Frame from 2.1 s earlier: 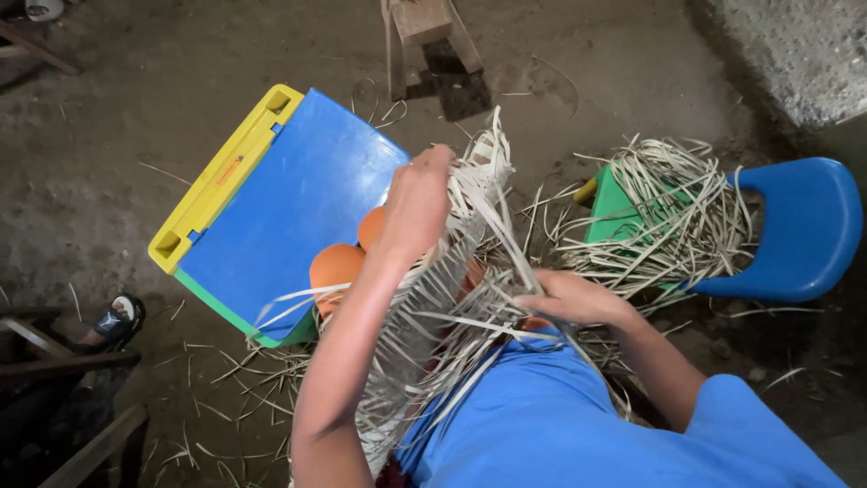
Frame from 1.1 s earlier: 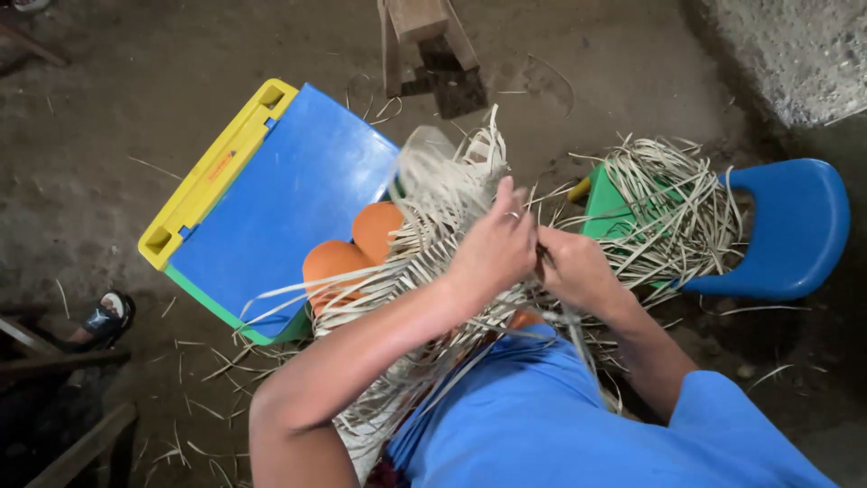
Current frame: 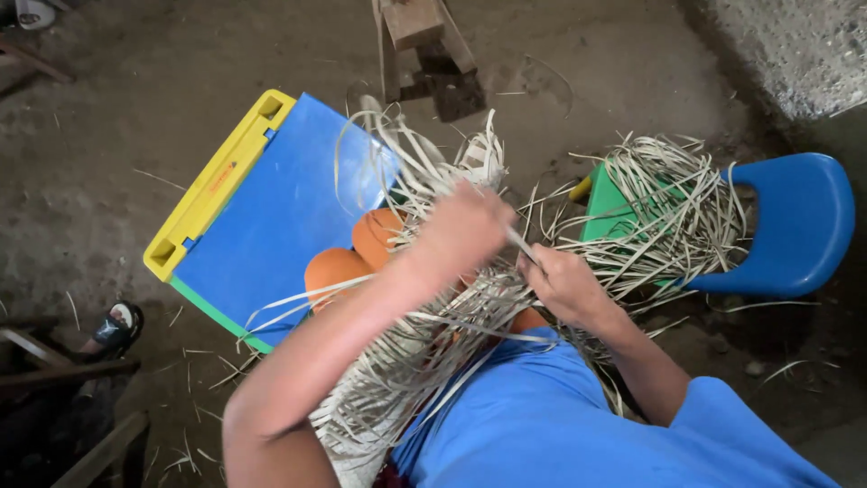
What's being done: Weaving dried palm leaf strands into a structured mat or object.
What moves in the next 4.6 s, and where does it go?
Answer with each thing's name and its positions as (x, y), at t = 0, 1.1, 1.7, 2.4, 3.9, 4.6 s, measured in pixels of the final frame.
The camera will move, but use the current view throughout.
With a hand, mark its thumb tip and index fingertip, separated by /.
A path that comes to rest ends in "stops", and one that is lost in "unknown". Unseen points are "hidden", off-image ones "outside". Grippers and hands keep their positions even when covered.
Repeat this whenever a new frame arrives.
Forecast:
partly woven palm leaf mat: (420, 301) (413, 303) (415, 307) (406, 328) (414, 336) (409, 329)
left hand: (486, 209)/(490, 205) (466, 199)/(466, 191) (453, 227)/(456, 221) (263, 381)/(248, 363) (331, 401)/(345, 385) (336, 422)/(346, 404)
right hand: (527, 262)/(539, 280) (501, 276)/(503, 287) (481, 308)/(480, 300) (507, 191)/(464, 188) (484, 204)/(474, 200) (462, 212)/(451, 213)

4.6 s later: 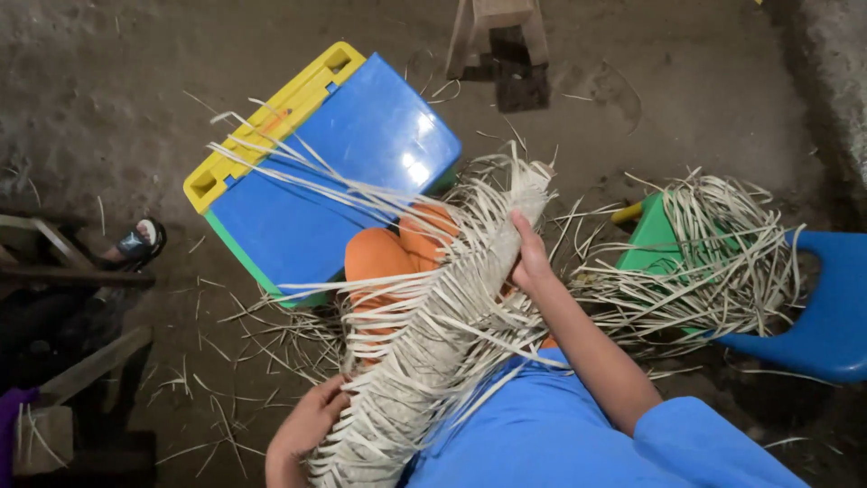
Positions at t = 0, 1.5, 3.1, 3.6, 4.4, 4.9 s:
left hand: (346, 401)/(358, 385) (490, 241)/(494, 239) (29, 305)/(61, 276) (481, 256)/(472, 253) (495, 265)/(492, 266) (479, 262)/(476, 258)
right hand: (517, 219)/(503, 216) (510, 263)/(518, 247) (467, 222)/(473, 207) (447, 216)/(434, 177) (511, 252)/(502, 245) (495, 258)/(489, 256)

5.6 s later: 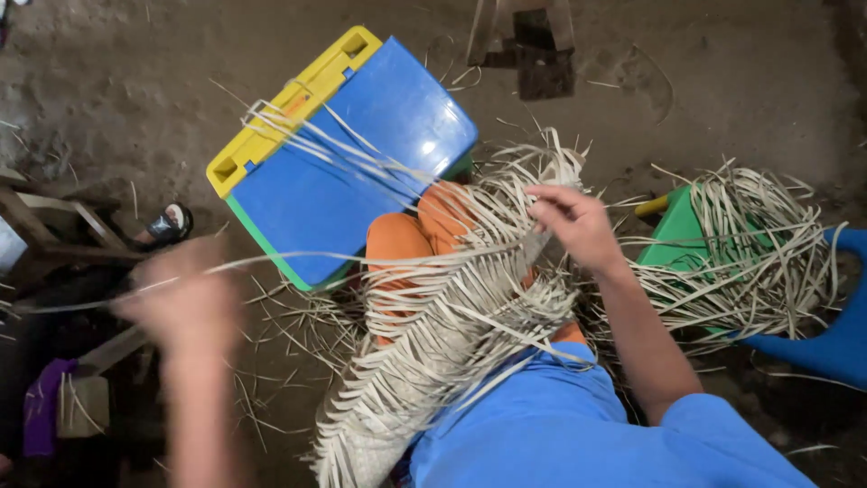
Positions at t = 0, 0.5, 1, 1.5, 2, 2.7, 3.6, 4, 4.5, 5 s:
partly woven palm leaf mat: (450, 314) (472, 301) (475, 303) (473, 308) stops
left hand: (209, 276)/(212, 263) (484, 246)/(479, 248) (468, 243)/(473, 244) (471, 247)/(473, 248) (478, 244)/(475, 252) (481, 246)/(483, 252) (482, 248)/(484, 246) (482, 243)/(481, 246) (484, 241)/(484, 249) (481, 239)/(488, 243)
right hand: (535, 212)/(525, 193) (501, 229)/(494, 230) (485, 237)/(485, 228) (486, 254)/(491, 249) (501, 265)/(508, 259) (496, 264)/(489, 267) (497, 223)/(525, 248) (495, 229)/(498, 233) (497, 271)/(499, 259) (542, 267)/(542, 272)

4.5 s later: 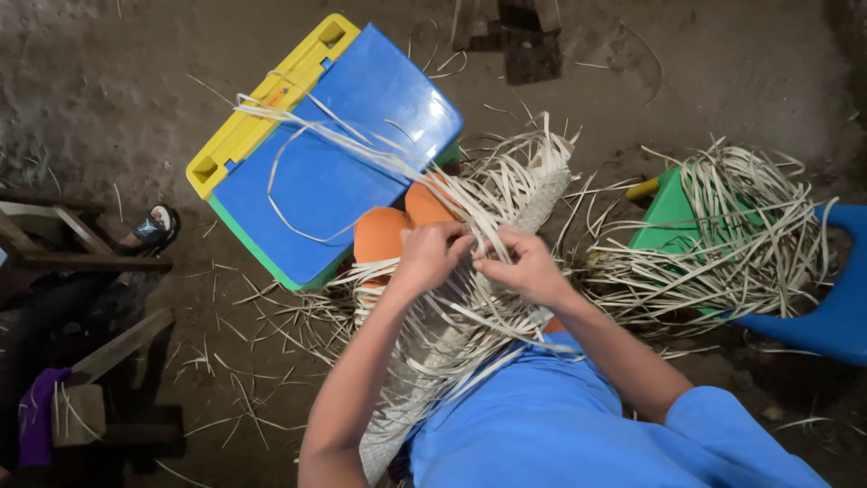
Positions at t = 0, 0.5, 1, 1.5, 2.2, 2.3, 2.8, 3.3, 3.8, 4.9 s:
left hand: (466, 238)/(466, 246) (463, 236)/(470, 240) (471, 240)/(470, 246) (471, 243)/(463, 242) (472, 238)/(465, 243) (472, 238)/(463, 246) (479, 238)/(474, 240) (481, 238)/(481, 240) (479, 245)/(472, 245) (491, 238)/(480, 248)
right hand: (479, 269)/(480, 256) (522, 263)/(522, 268) (486, 254)/(483, 265) (510, 180)/(514, 184) (489, 227)/(494, 230) (495, 252)/(497, 250) (504, 264)/(505, 248) (494, 254)/(493, 265) (509, 208)/(511, 211) (504, 265)/(507, 272)

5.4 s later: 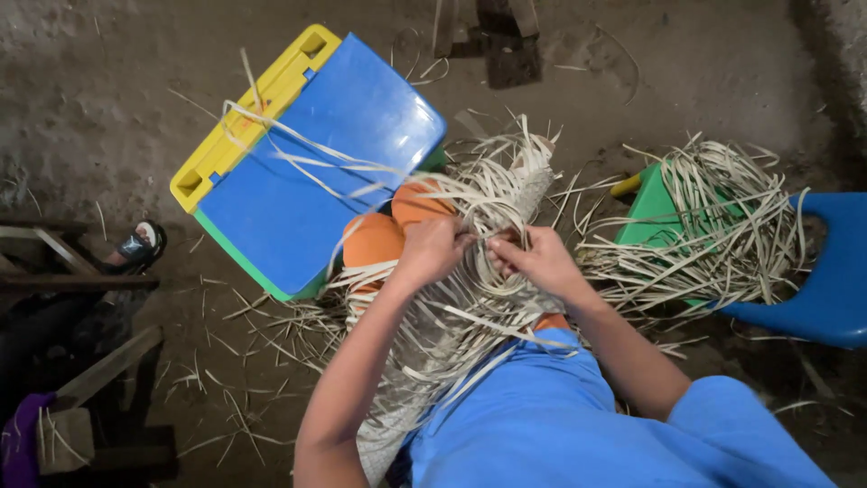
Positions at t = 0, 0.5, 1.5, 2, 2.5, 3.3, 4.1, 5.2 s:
right hand: (494, 244)/(491, 243) (487, 260)/(489, 266) (486, 260)/(495, 263) (489, 261)/(494, 244) (494, 250)/(490, 265) (498, 213)/(501, 234) (498, 233)/(499, 220) (507, 233)/(499, 222)

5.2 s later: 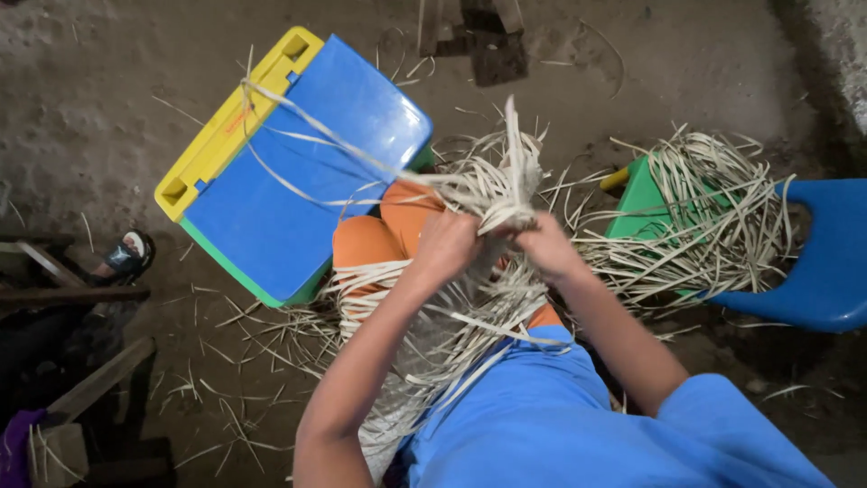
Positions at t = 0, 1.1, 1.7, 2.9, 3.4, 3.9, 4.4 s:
left hand: (476, 239)/(467, 242) (480, 233)/(472, 238) (486, 238)/(476, 234) (481, 105)/(549, 133) (622, 293)/(626, 267) (503, 235)/(523, 223) (535, 233)/(520, 234)
right hand: (500, 234)/(492, 224) (503, 258)/(506, 258) (511, 239)/(516, 227) (497, 248)/(503, 220) (520, 247)/(522, 250) (507, 263)/(522, 277) (514, 250)/(524, 241)

